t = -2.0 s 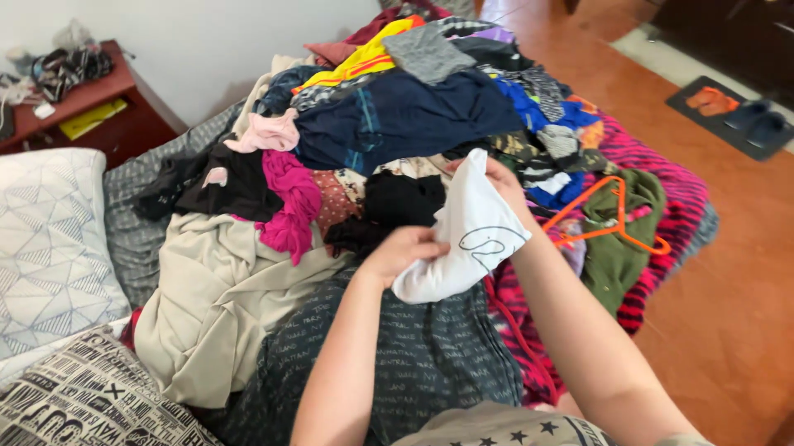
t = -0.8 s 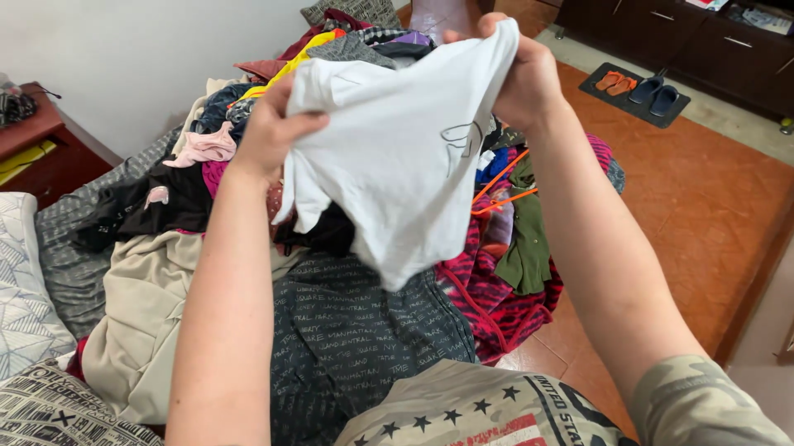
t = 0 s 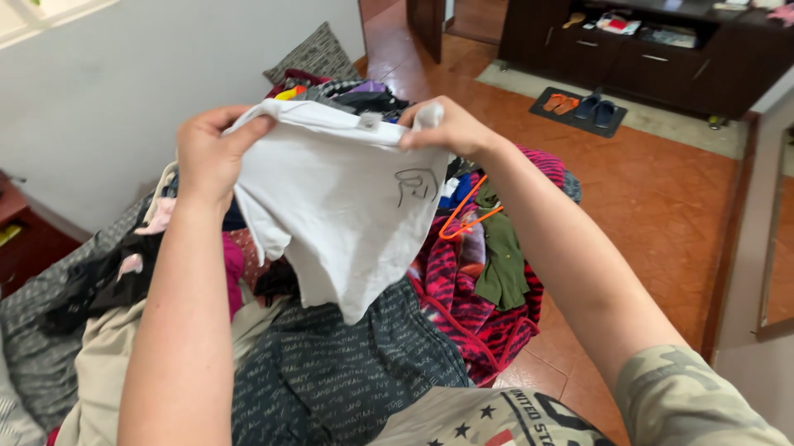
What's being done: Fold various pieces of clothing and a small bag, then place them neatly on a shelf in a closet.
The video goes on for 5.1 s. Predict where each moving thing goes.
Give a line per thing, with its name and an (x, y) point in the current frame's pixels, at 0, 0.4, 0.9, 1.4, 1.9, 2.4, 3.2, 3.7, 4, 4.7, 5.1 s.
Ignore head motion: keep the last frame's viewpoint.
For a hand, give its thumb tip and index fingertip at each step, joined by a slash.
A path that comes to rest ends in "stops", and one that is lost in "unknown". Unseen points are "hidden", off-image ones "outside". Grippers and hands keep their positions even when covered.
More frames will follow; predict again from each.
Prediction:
white T-shirt with black line drawing: (345, 198) (361, 193) (378, 180) (359, 154) (379, 196) (352, 152) (414, 330) (415, 338) (423, 341) (410, 322) (406, 321)
left hand: (270, 123)/(268, 113) (251, 118)/(250, 110) (239, 109)/(244, 111) (265, 109)/(217, 97) (251, 101)/(283, 90) (272, 109)/(351, 99) (377, 338)/(402, 337) (407, 404)/(416, 406) (419, 423)/(418, 428) (383, 327)/(367, 338) (372, 321)/(380, 329)
right hand: (407, 140)/(403, 135) (442, 109)/(460, 108) (479, 61)/(476, 53) (486, 39)/(473, 34) (441, 70)/(448, 60) unknown

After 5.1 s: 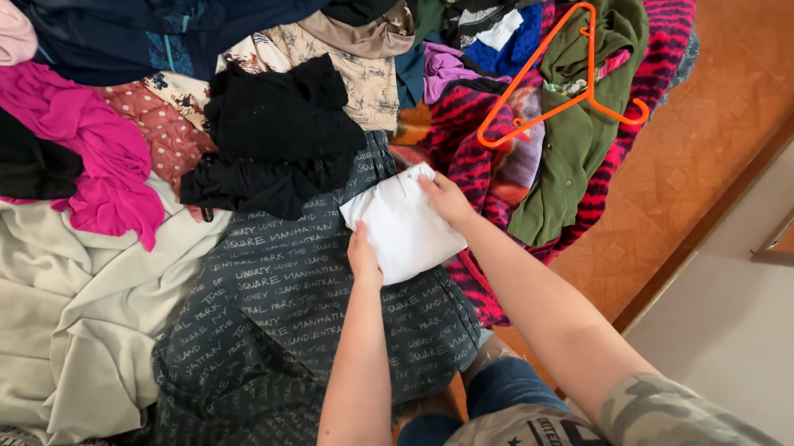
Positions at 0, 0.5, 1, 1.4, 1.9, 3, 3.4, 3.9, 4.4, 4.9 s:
white T-shirt with black line drawing: (403, 225) (414, 241) (542, 309) outside outside outside outside outside outside outside
left hand: (359, 222)/(367, 224) (337, 231)/(362, 230) (458, 257)/(505, 236) outside outside outside outside outside outside outside
right hand: (419, 178)/(417, 178) (495, 189)/(482, 176) (702, 248)/(665, 220) outside outside outside outside outside outside outside

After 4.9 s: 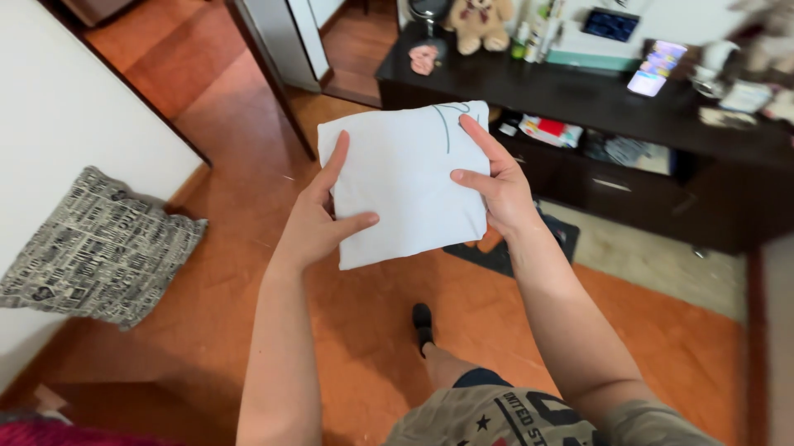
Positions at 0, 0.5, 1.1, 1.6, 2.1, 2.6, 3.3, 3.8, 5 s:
white T-shirt with black line drawing: (404, 183) (337, 46) outside outside outside outside outside outside outside
left hand: (375, 221)/(347, 133) (314, 74)/(284, 6) outside outside outside outside outside outside outside
right hand: (454, 178)/(461, 121) (376, 39)/outside outside outside outside outside outside outside outside

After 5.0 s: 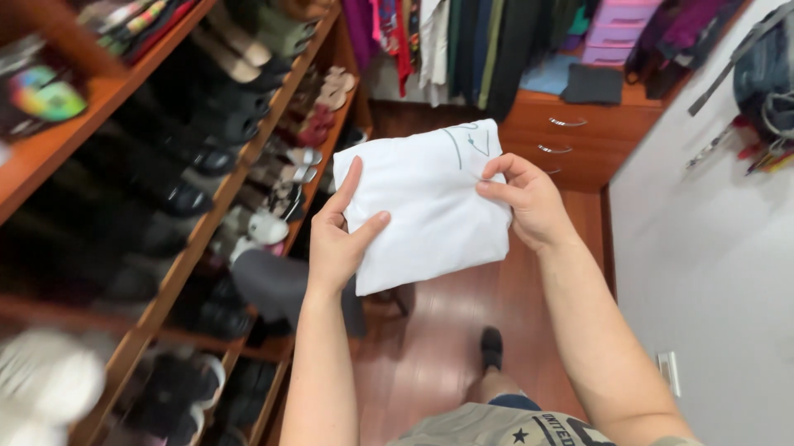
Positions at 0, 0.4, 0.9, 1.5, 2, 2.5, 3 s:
white T-shirt with black line drawing: (424, 206) (471, 75) (416, 46) outside outside outside outside
left hand: (389, 216)/(361, 159) (387, 55)/(402, 50) (363, 23)/(388, 34) outside outside outside outside
right hand: (481, 188)/(488, 176) (515, 51)/(518, 39) (432, 5)/outside outside outside outside outside

